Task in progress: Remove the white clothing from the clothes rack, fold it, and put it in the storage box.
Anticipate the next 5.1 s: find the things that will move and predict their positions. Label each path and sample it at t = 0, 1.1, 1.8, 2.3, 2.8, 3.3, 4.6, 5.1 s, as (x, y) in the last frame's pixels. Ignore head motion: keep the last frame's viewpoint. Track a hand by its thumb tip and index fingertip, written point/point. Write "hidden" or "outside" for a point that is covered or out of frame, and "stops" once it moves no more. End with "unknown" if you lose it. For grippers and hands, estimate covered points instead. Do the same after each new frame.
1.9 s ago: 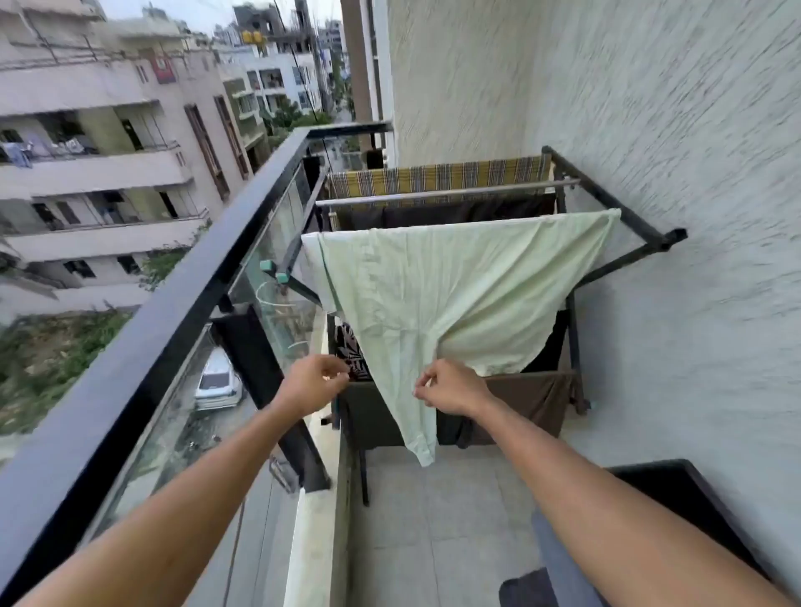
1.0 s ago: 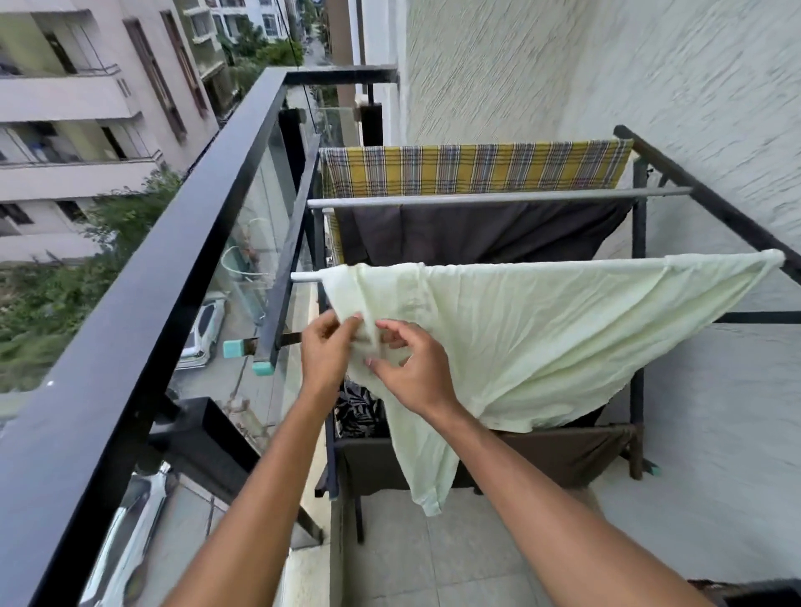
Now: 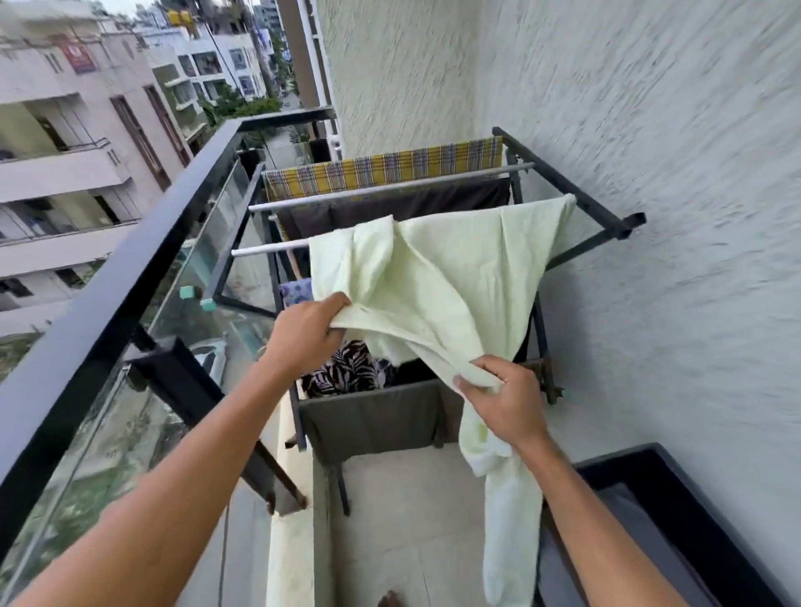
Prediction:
pale greenish-white shirt: (444, 307) outside outside outside outside outside (370, 578) (331, 564)
left hand: (338, 325)/(345, 310) outside outside outside outside outside/(292, 605) outside outside
right hand: (458, 381)/(461, 380) outside outside outside outside outside outside outside

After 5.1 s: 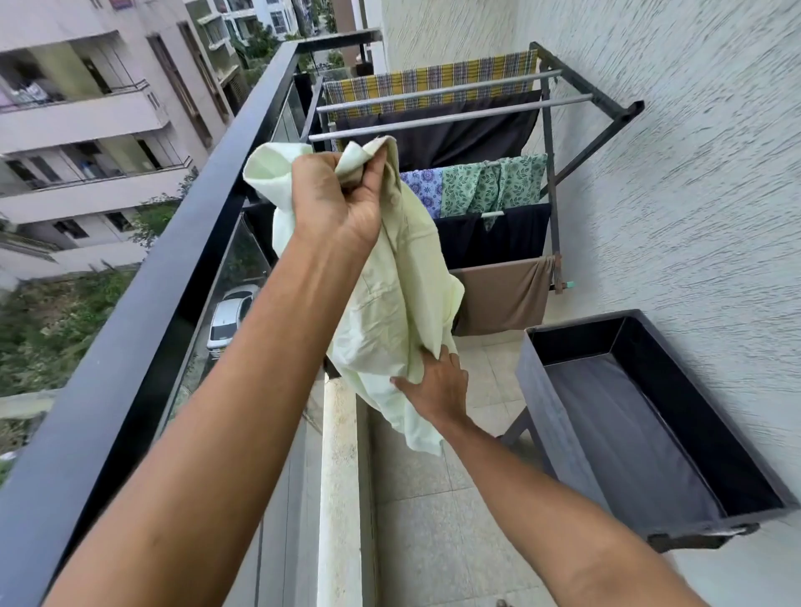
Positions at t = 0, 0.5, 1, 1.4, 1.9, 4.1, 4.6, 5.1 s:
pale greenish-white shirt: (390, 300) (364, 329) (393, 322) (401, 326) (386, 283) (369, 211) (379, 280) (388, 297)
left hand: (350, 163)/(355, 144) (267, 205)/(275, 189) (295, 199)/(304, 186) (307, 167)/(323, 158) (307, 113)/(325, 105) unknown
right hand: (391, 381)/(416, 359) (463, 344)/(460, 356) (534, 339)/(537, 352) (494, 382)/(512, 394) (462, 400)/(469, 411) (498, 345)/(497, 303) (485, 387)/(499, 382) (557, 387)/(558, 388)

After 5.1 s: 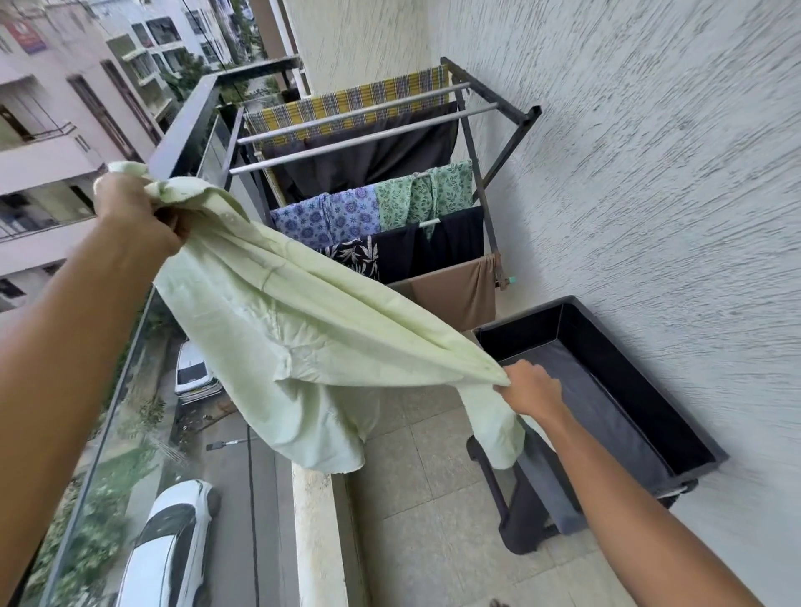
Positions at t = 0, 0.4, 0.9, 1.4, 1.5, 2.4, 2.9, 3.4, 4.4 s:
pale greenish-white shirt: (313, 325) (346, 337) (368, 347) (379, 357) (380, 358) (348, 361) (402, 444) (444, 461) (425, 499)
left hand: (146, 179)/(156, 176) (202, 264)/(205, 234) (234, 260)/(283, 228) (322, 274)/(314, 246) (325, 276)/(315, 250) (365, 232)/(367, 227) (370, 428)/(369, 408) (426, 423)/(424, 402) (396, 450)/(395, 453)
right hand: (497, 385)/(499, 385) (568, 367)/(552, 363) (509, 298)/(509, 295) (436, 330)/(422, 335) (447, 339)/(424, 346) (341, 387)/(343, 370) (430, 373)/(402, 367) (463, 370)/(455, 372) (434, 437)/(455, 384)

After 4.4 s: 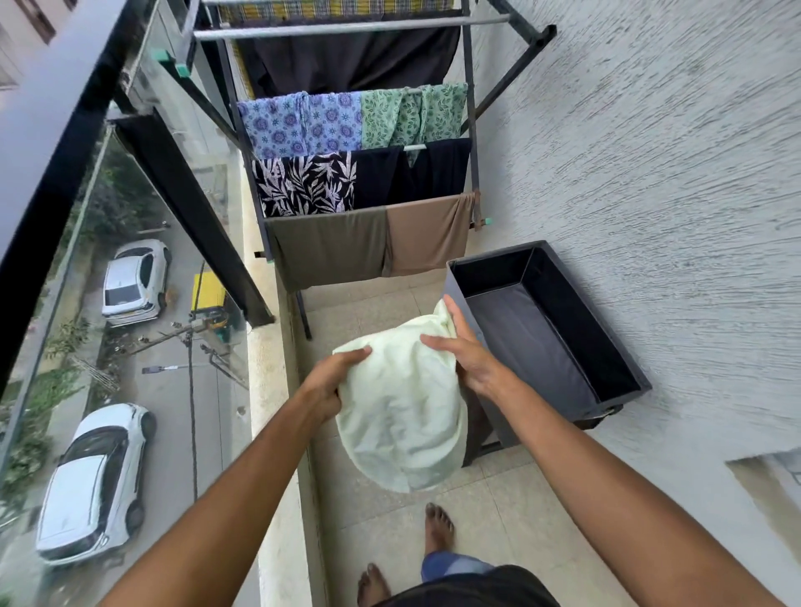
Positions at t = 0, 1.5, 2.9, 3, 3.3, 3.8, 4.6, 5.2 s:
pale greenish-white shirt: (400, 400) (668, 168) (529, 323) (528, 321) (524, 316) (523, 335) (551, 360) (552, 368)
left hand: (377, 354)/(373, 360) (570, 189)/(581, 167) (502, 317)/(493, 315) (499, 321)/(491, 309) (529, 353)/(513, 318) (527, 333)/(484, 327) (549, 363)/(530, 347) (527, 383)/(551, 358)
right hand: (416, 344)/(438, 301) (643, 182)/(632, 169) (552, 317)/(548, 311) (549, 316)/(550, 309) (517, 330)/(517, 318) (539, 349)/(556, 343) (543, 374)/(576, 370) (529, 378)/(549, 372)

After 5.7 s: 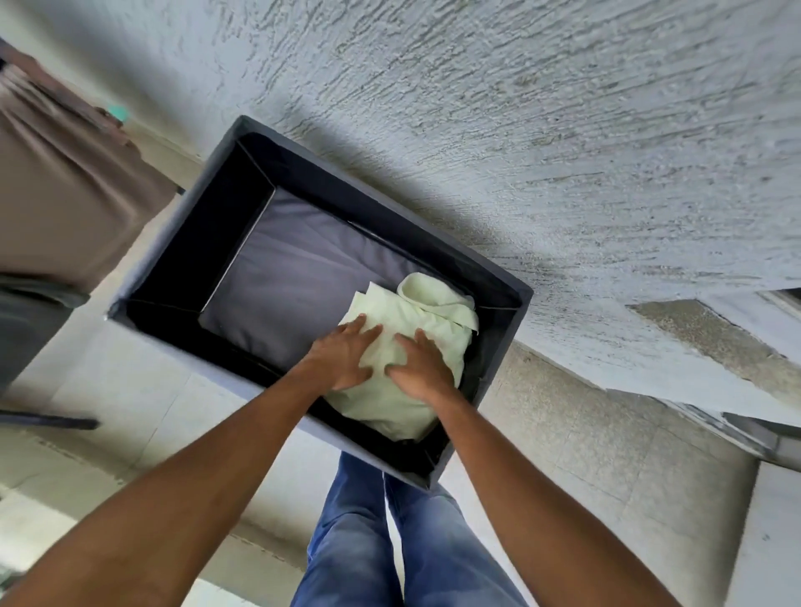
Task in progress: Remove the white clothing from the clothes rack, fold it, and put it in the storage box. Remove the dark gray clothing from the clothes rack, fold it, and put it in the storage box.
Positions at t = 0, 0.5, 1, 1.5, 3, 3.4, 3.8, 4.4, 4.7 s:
pale greenish-white shirt: (400, 353) (363, 411) stops
left hand: (373, 371)/(378, 322) (164, 360)/(181, 339) unknown
right hand: (389, 367)/(400, 333) (267, 331)/(262, 317) unknown

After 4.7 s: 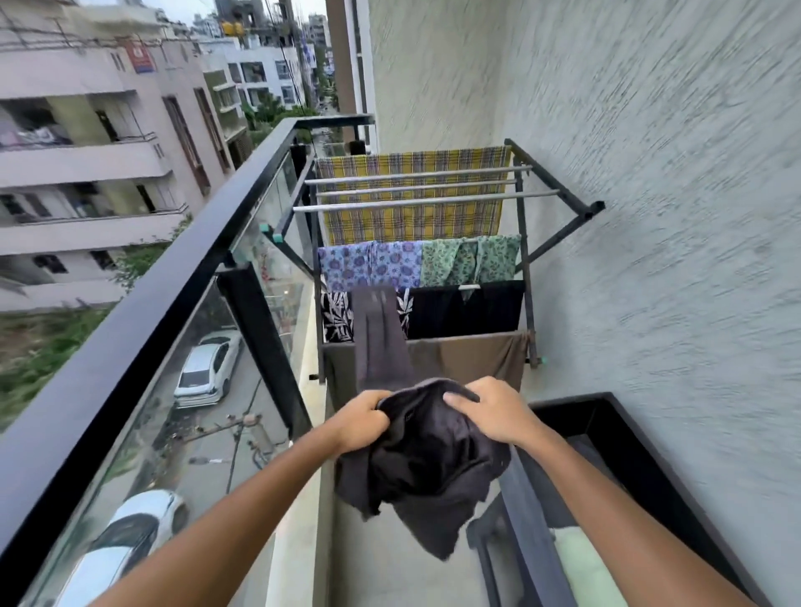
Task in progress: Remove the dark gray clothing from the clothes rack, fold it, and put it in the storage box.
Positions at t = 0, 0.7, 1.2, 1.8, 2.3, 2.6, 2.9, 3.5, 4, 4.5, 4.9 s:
dark gray shirt: (419, 451) (422, 475) (407, 419) (393, 401) (414, 358) (411, 340) (404, 330) (395, 322) (404, 283) (381, 309) (373, 334)
left hand: (380, 426)/(406, 422) (384, 345)/(383, 348) (402, 334)/(405, 345) (404, 308)/(407, 303) (398, 275)/(405, 276) (359, 264)/(358, 254) (364, 260)/(338, 222) (372, 249)/(361, 232) (361, 202)/(341, 198) (315, 216)/(300, 199) (311, 243)/(315, 237)
right hand: (445, 395)/(475, 418) (462, 340)/(462, 356) (406, 345)/(403, 359) (410, 319)/(405, 293) (424, 382)/(428, 395) (478, 336)/(477, 345) (443, 363)/(449, 335) (381, 354)/(389, 350) (416, 349)/(417, 352) (471, 341)/(463, 340) (467, 339)/(471, 311)

